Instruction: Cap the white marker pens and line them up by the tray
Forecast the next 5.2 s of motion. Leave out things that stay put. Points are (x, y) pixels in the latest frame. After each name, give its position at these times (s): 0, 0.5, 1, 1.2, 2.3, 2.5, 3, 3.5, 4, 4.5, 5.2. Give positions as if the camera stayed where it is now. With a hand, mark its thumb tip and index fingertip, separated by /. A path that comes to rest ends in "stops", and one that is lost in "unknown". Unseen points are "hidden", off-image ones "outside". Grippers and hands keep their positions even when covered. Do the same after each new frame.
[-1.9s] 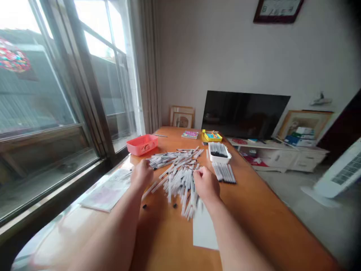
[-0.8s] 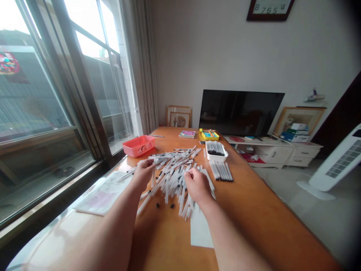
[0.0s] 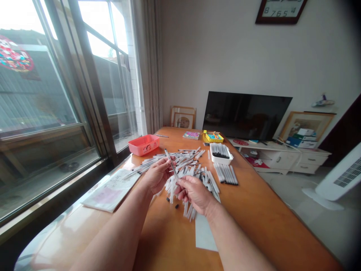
white marker pen: (172, 166) (172, 167) (173, 173) (172, 168) (170, 166) (173, 168) (187, 172) (182, 165) (181, 168) (179, 166) (178, 165)
left hand: (172, 162)/(173, 159) (171, 160)/(172, 161) (170, 160)/(169, 163) (173, 160)/(173, 161) (166, 158)/(169, 159) (170, 159)/(173, 160) (185, 177)/(187, 175) (183, 164)/(184, 164) (179, 162)/(180, 165) stops
right hand: (177, 179)/(177, 186) (178, 179)/(180, 187) (178, 180)/(179, 186) (178, 179)/(179, 188) (189, 177)/(188, 172) (189, 175)/(187, 171) (193, 167)/(194, 178) (193, 166)/(192, 174) (188, 169)/(188, 174) (186, 169)/(186, 177) (185, 170)/(186, 176)

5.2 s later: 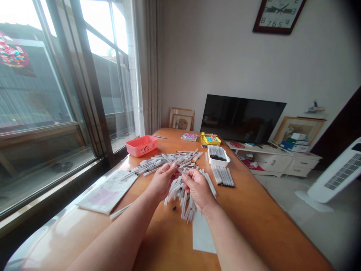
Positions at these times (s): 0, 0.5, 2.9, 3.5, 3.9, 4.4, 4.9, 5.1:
white marker pen: hidden hidden hidden (143, 172) (184, 170) (195, 174) (191, 175) (187, 178)
left hand: (177, 164)/(178, 168) (177, 164)/(177, 168) (163, 169)/(162, 171) (153, 175)/(153, 176) (182, 176)/(180, 177) (191, 179)/(187, 186) (192, 177)/(190, 188) (185, 172)/(188, 176)
right hand: (183, 171)/(184, 178) (186, 170)/(182, 179) (192, 177)/(189, 172) (192, 176)/(190, 173) (199, 166)/(194, 172) (204, 164)/(203, 174) (222, 162)/(217, 167) (201, 166)/(198, 168)

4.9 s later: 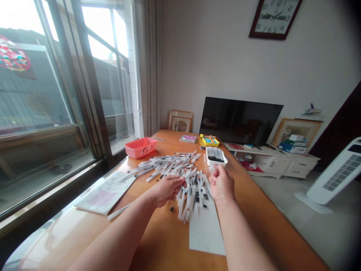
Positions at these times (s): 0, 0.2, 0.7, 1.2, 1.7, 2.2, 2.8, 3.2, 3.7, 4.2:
white marker pen: (188, 175) (184, 179) (172, 169) (170, 168) (171, 170) (171, 171) (168, 168) (164, 165) (153, 160) hidden
left hand: (188, 177)/(186, 188) (182, 173)/(185, 177) (173, 166)/(174, 167) (173, 165)/(172, 169) (173, 165)/(172, 170) (173, 165)/(172, 171) (174, 165)/(169, 173) (170, 162)/(165, 169) (161, 158)/(159, 164) unknown
right hand: (218, 162)/(213, 168) (197, 167)/(195, 169) (178, 177)/(176, 186) (175, 180)/(178, 184) (177, 177)/(177, 185) (175, 179)/(180, 183) (176, 183)/(179, 186) (181, 181)/(181, 183) (181, 183)/(182, 187) (190, 184)/(191, 188)

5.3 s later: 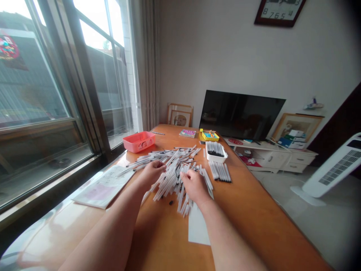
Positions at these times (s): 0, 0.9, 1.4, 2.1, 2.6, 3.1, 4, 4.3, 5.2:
white marker pen: (162, 167) (195, 167) (189, 170) (192, 166) (178, 175) (176, 173) (180, 164) stops
left hand: (168, 167)/(166, 170) (189, 174)/(185, 182) (186, 172)/(182, 180) (175, 164)/(176, 162) (169, 158)/(173, 158) (169, 157)/(170, 157) (169, 158)/(166, 165) (169, 156)/(167, 171) (171, 157)/(170, 172)
right hand: (181, 173)/(187, 183) (194, 161)/(193, 168) (201, 160)/(199, 163) (193, 162)/(187, 167) (179, 172)/(172, 180) (175, 172)/(174, 181) (187, 165)/(189, 169) (191, 164)/(193, 166) (193, 164)/(195, 165)

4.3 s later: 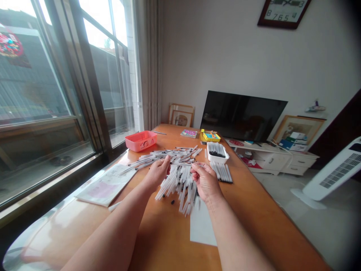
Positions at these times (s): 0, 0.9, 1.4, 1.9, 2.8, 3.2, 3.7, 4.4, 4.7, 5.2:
white marker pen: (182, 164) (183, 165) (184, 165) (206, 166) hidden hidden hidden hidden hidden hidden
white marker pen: hidden hidden hidden hidden hidden hidden (138, 164) (176, 163) (174, 164) (146, 153)
left hand: (172, 156)/(169, 171) (174, 157)/(173, 171) (174, 158)/(170, 172) (165, 158)/(161, 166) (159, 163)/(159, 160) (150, 165)/(150, 163) (147, 165)/(148, 166) (166, 155)/(165, 155) (175, 159)/(177, 161) (157, 150)/(154, 158)
right hand: (193, 164)/(196, 166) (196, 164)/(198, 165) (197, 164)/(199, 165) (212, 162)/(215, 164) (193, 172)/(192, 165) (196, 172)/(193, 169) (196, 170)/(193, 169) (189, 166)/(188, 174) (178, 174)/(179, 182) (179, 178)/(180, 184)

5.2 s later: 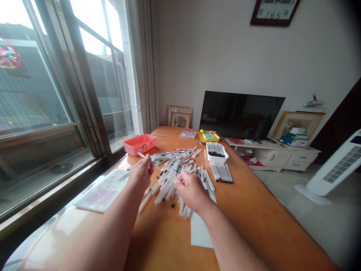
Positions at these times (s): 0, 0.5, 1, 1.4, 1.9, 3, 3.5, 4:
white marker pen: (144, 157) (177, 169) (172, 169) (173, 169) (176, 167) (183, 166) (183, 166) (196, 165)
left hand: (155, 154)/(152, 161) (174, 163)/(175, 164) (165, 157)/(167, 155) (165, 158)/(160, 165) (163, 156)/(161, 171) (173, 164)/(170, 175) (172, 162)/(169, 175) (175, 172)/(173, 170)
right hand: (178, 181)/(179, 186) (182, 170)/(178, 174) (179, 173)/(176, 183) (180, 175)/(181, 180) (185, 170)/(188, 172) (192, 167)/(194, 168) (194, 167)/(196, 167) (196, 165)/(199, 167)

